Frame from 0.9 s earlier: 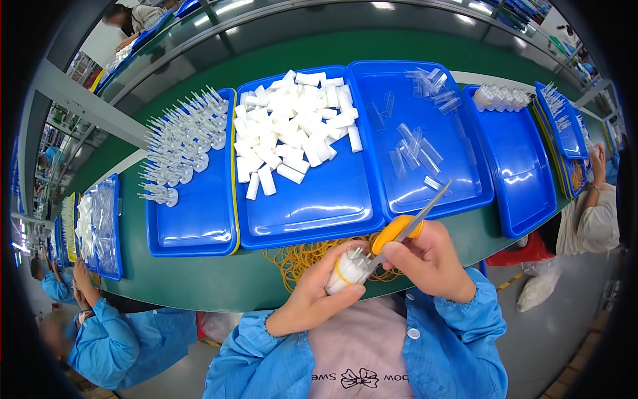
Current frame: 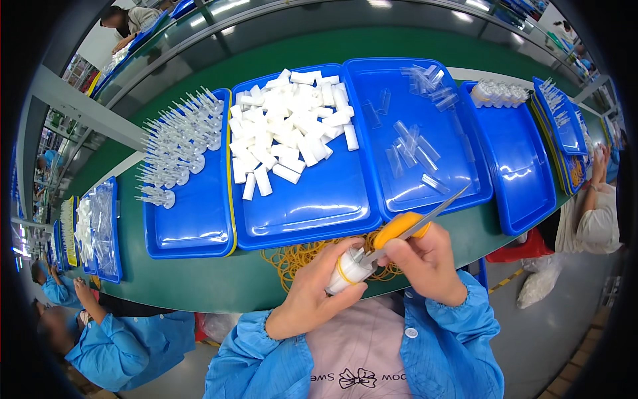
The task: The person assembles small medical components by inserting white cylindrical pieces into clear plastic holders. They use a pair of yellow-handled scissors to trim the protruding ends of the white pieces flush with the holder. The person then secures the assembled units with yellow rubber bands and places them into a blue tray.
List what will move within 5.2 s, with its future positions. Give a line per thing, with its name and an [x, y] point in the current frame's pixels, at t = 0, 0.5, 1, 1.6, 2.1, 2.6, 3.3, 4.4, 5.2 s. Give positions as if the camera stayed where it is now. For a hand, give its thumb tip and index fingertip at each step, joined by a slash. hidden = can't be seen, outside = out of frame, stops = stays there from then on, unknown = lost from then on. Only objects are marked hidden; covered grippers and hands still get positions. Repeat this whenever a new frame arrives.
rubber-banded clear holder with white pieces: [349, 270] [354, 269] [356, 266] [352, 267] [346, 272] [348, 276] [347, 283] stops
metal tweezers: [415, 226] [418, 223] [415, 225] [423, 229] [429, 237] [433, 230] [420, 231] [413, 239] [421, 232]
left hand: [362, 286]/[357, 239] [362, 283]/[358, 236] [358, 280]/[355, 236] [360, 281]/[357, 236] [357, 286]/[351, 236] [338, 276]/[358, 241] [336, 273]/[370, 255] [341, 271]/[370, 258] [333, 257]/[372, 262]
right hand: [387, 244]/[379, 240] [394, 236]/[384, 231] [382, 243]/[375, 239] [400, 240]/[391, 234] [409, 247]/[398, 235] [410, 244]/[401, 234] [397, 246]/[387, 243] [389, 261]/[379, 255] [397, 253]/[388, 248]

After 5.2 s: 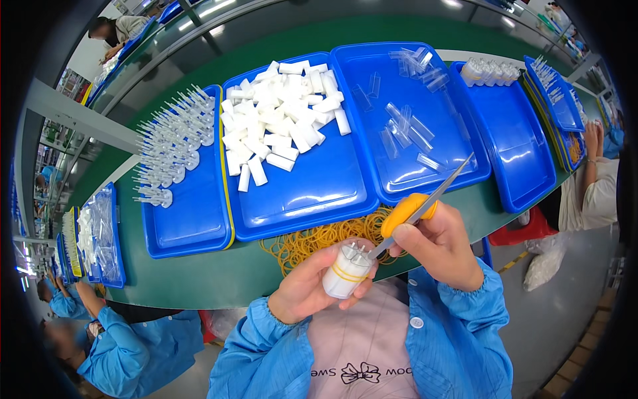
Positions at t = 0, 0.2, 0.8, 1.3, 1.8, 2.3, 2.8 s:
rubber-banded clear holder with white pieces: [347, 271] [345, 271] [344, 254] [362, 247] [378, 254] [379, 252] [378, 247]
metal tweezers: [420, 210] [409, 217] [443, 204] [463, 197] stops
left hand: [331, 241]/[372, 245] [331, 240]/[369, 247] [316, 220]/[367, 222] [344, 236]/[376, 222] [360, 241]/[391, 227] [375, 252]/[392, 223] [374, 250]/[391, 220]
right hand: [396, 231]/[386, 227] [385, 241]/[376, 237] [490, 206]/[488, 196] [407, 277]/[423, 219] [378, 285]/[386, 223] [378, 288]/[387, 227] [374, 284]/[382, 220]

